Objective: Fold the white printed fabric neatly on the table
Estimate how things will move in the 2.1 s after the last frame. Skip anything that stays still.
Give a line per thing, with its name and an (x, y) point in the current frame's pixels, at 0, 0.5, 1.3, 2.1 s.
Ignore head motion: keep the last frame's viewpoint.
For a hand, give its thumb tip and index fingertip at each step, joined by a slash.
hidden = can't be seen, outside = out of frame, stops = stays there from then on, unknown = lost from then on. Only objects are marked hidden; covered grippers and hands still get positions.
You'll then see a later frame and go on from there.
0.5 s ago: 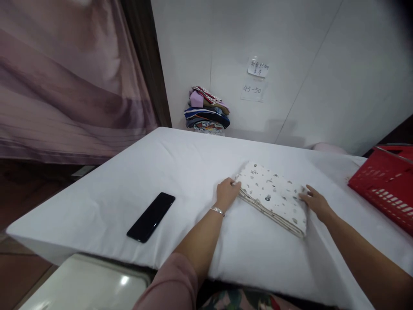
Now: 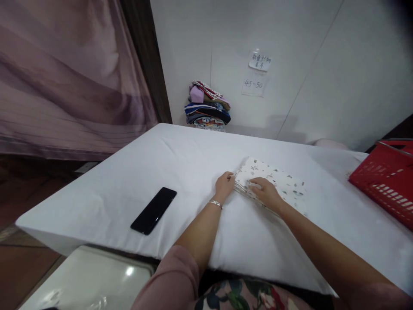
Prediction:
right hand: (251, 186)/(248, 182) (238, 182)/(239, 185) (238, 187)/(232, 186) (291, 200)/(294, 192)

